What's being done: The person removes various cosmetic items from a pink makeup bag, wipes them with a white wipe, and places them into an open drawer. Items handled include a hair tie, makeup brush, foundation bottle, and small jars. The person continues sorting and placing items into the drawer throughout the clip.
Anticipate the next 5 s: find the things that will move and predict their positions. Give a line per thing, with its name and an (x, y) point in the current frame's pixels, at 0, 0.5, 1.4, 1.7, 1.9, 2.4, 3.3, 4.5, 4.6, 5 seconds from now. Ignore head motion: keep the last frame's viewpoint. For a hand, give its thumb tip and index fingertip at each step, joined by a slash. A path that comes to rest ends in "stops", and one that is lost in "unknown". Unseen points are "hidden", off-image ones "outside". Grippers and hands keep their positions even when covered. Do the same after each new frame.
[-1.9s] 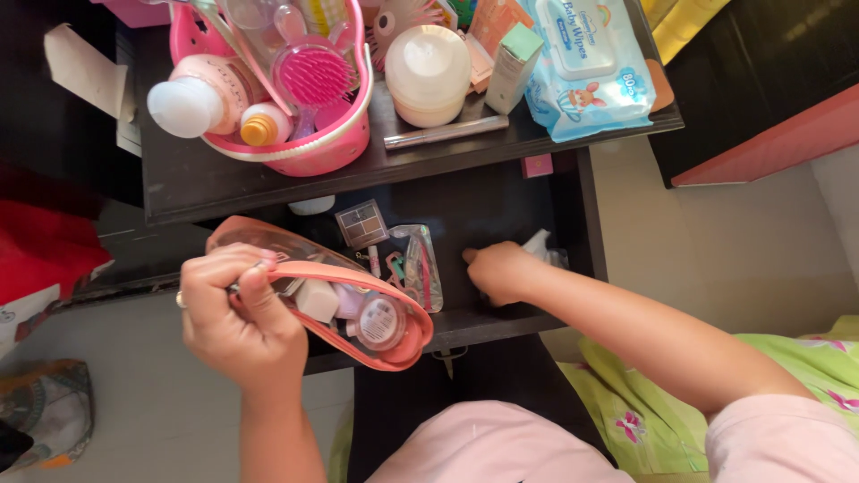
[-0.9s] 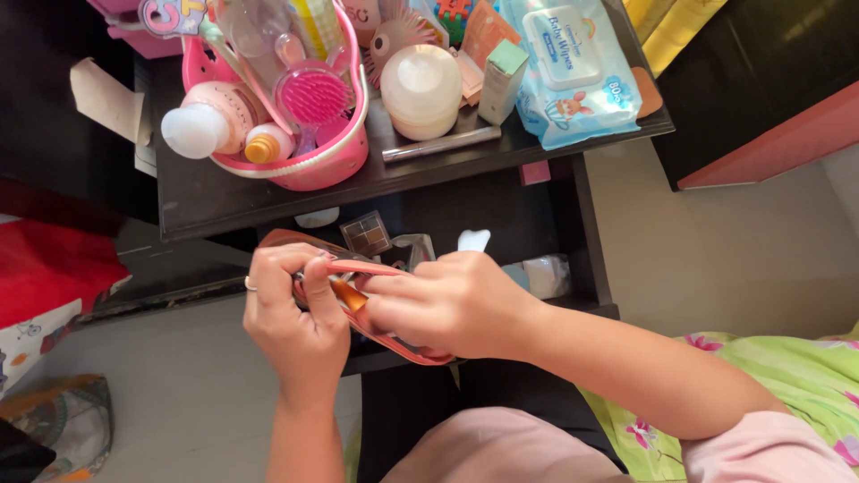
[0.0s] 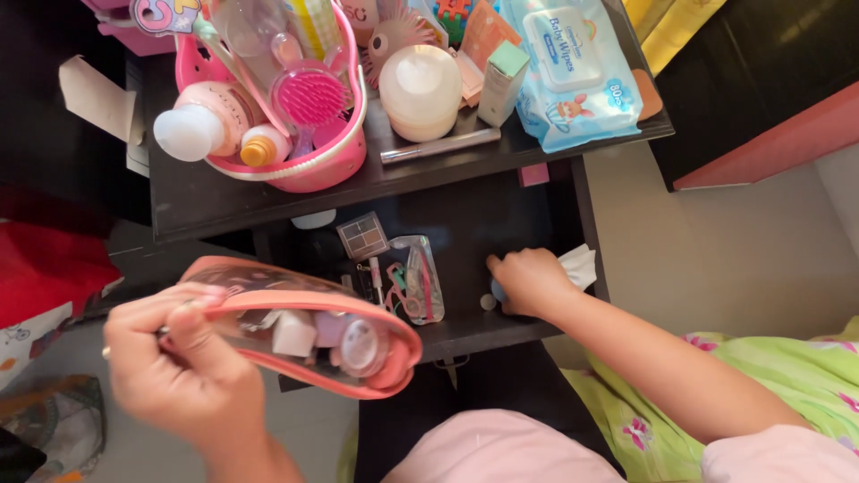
clear makeup bag with salmon-pink trim: (306, 326) (252, 352) (248, 354) (328, 347) (404, 313) (466, 255) (382, 241) (435, 290) (446, 289) (446, 275)
crumpled white wipe: (577, 266) (568, 265) (437, 209) (508, 325) hidden hidden (531, 263) (546, 195) (547, 190) (489, 270)
small round blue jar: (498, 288) (482, 274) (346, 211) stops
left hand: (174, 305)/(197, 313) (81, 345)/(118, 352) (91, 363)/(127, 367) (187, 332)/(224, 327) (281, 273)/(311, 284) (382, 230)/(392, 244) (336, 249)/(335, 259) (434, 257)/(435, 260) (437, 254)/(436, 245) (445, 247)/(445, 238)
right hand: (510, 306)/(504, 272) (486, 295)/(487, 260) (366, 228)/(358, 211) (443, 346)/(407, 272) (446, 365)/(431, 261) (487, 270)/(487, 219) (486, 264)/(483, 236) (436, 241)/(452, 240) (438, 230)/(447, 228) (450, 222)/(456, 235)

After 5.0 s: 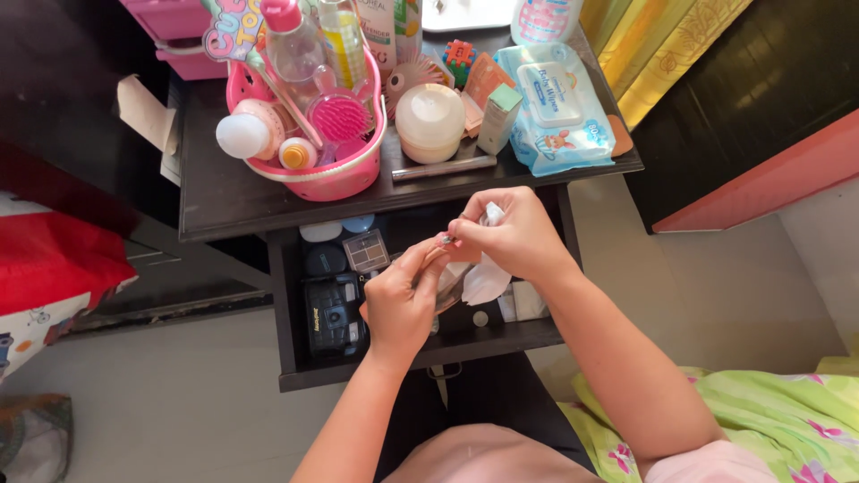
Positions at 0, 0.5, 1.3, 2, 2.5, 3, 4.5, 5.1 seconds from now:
clear makeup bag with salmon-pink trim: (448, 275) (451, 270) (469, 271) (453, 282) (462, 263) (459, 250) (439, 227) (438, 225)
crumpled white wipe: (487, 271) (489, 274) (543, 270) (531, 306) (533, 297) (534, 272) (519, 246) (464, 315)
clear plastic sleeve with pink tool: (409, 260) (409, 260) (409, 260) (409, 260) (409, 260) (409, 260) (409, 260) (393, 291)
left hand: (449, 251)/(449, 243) (436, 255)/(440, 245) (430, 275)/(433, 264) (399, 241)/(406, 237) (420, 252)/(414, 237) (429, 300)/(400, 237) (394, 249)/(379, 206) (357, 295)/(362, 282)
right hand: (454, 228)/(459, 239) (452, 229)/(458, 237) (517, 228)/(523, 235) (479, 282)/(497, 230) (489, 251)/(506, 240) (485, 223)/(500, 221) (449, 271)/(449, 256) (399, 276)/(429, 283)

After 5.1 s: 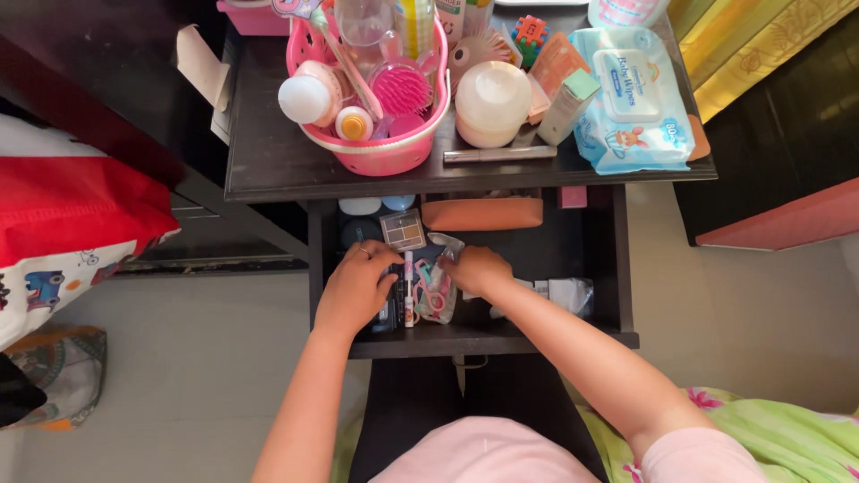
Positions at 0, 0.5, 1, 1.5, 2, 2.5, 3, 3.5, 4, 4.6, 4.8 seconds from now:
clear makeup bag with salmon-pink trim: (482, 213) (482, 213) (482, 213) (481, 213) (489, 225) (486, 271) (459, 278) (421, 278) (455, 299) (471, 314) (468, 311)
crumpled white wipe: (498, 309) (520, 279) (519, 295) (552, 252) (561, 268) (599, 316) (583, 311) (576, 225) (561, 206) (597, 231) (556, 238)
clear plastic sleeve with pink tool: (440, 279) (438, 281) (443, 297) (443, 297) (443, 297) (443, 297) (443, 297) (443, 297) hidden hidden hidden
left hand: (393, 275)/(400, 263) (404, 290)/(408, 271) (393, 270)/(398, 260) (460, 218)/(433, 199) (446, 211)/(420, 204) (456, 274)/(455, 268) (393, 272)/(400, 266) (370, 261)/(378, 259) (393, 277)/(400, 277) (419, 294)/(420, 287) (409, 281)/(407, 271)
right hand: (436, 261)/(465, 271) (437, 273)/(459, 272) (448, 267)/(479, 269) (499, 189)/(532, 198) (515, 203)/(536, 210) (526, 294)/(529, 258) (529, 252)/(512, 242) (492, 268)/(505, 272) (491, 274)/(470, 261) (500, 295)/(477, 268) (474, 279)/(470, 286)

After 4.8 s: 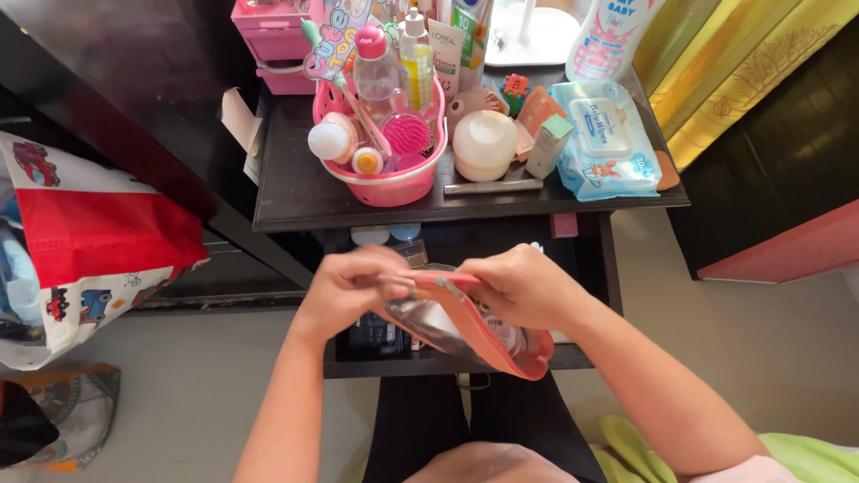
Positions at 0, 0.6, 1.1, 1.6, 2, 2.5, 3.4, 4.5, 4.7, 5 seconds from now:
clear makeup bag with salmon-pink trim: (463, 319) (361, 281) (295, 294) (318, 279) (353, 261) (392, 271) (381, 270) (379, 275) (372, 270) (351, 278)
crumpled white wipe: (536, 248) (426, 254) (521, 289) (552, 265) (558, 285) (478, 338) (524, 300) (540, 283) (533, 280) (514, 273)
clear plastic sleeve with pink tool: hidden hidden (444, 304) (470, 285) (516, 248) (401, 271) (351, 260) (350, 262) (342, 258) (316, 273)
left hand: (410, 292)/(409, 282) (293, 266)/(364, 248) (288, 304)/(325, 249) (253, 285)/(299, 241) (285, 278)/(321, 247) (335, 282)/(366, 259) (314, 270)/(358, 244) (314, 267)/(356, 240) (309, 263)/(350, 233) (297, 262)/(326, 235)
right hand: (466, 285)/(463, 292) (396, 247)/(381, 244) (444, 287)/(455, 264) (474, 272)/(476, 251) (561, 239)/(579, 218) (446, 277)/(453, 272) (476, 284)/(475, 271) (458, 317)/(446, 305) (449, 319)/(436, 305) (459, 318)/(469, 292)

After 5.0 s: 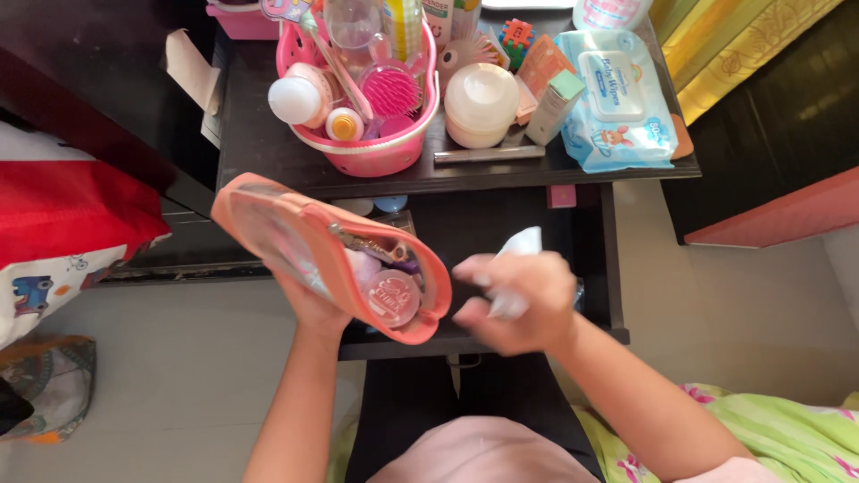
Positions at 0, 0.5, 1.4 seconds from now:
clear makeup bag with salmon-pink trim: (333, 258) (302, 277) (293, 277)
crumpled white wipe: (517, 262) (477, 233) (456, 239)
left hand: (270, 243)/(303, 209) (245, 252)/(241, 223) (275, 249)/(202, 234)
right hand: (454, 312)/(466, 283) (430, 264)/(414, 263) (419, 291)/(414, 288)

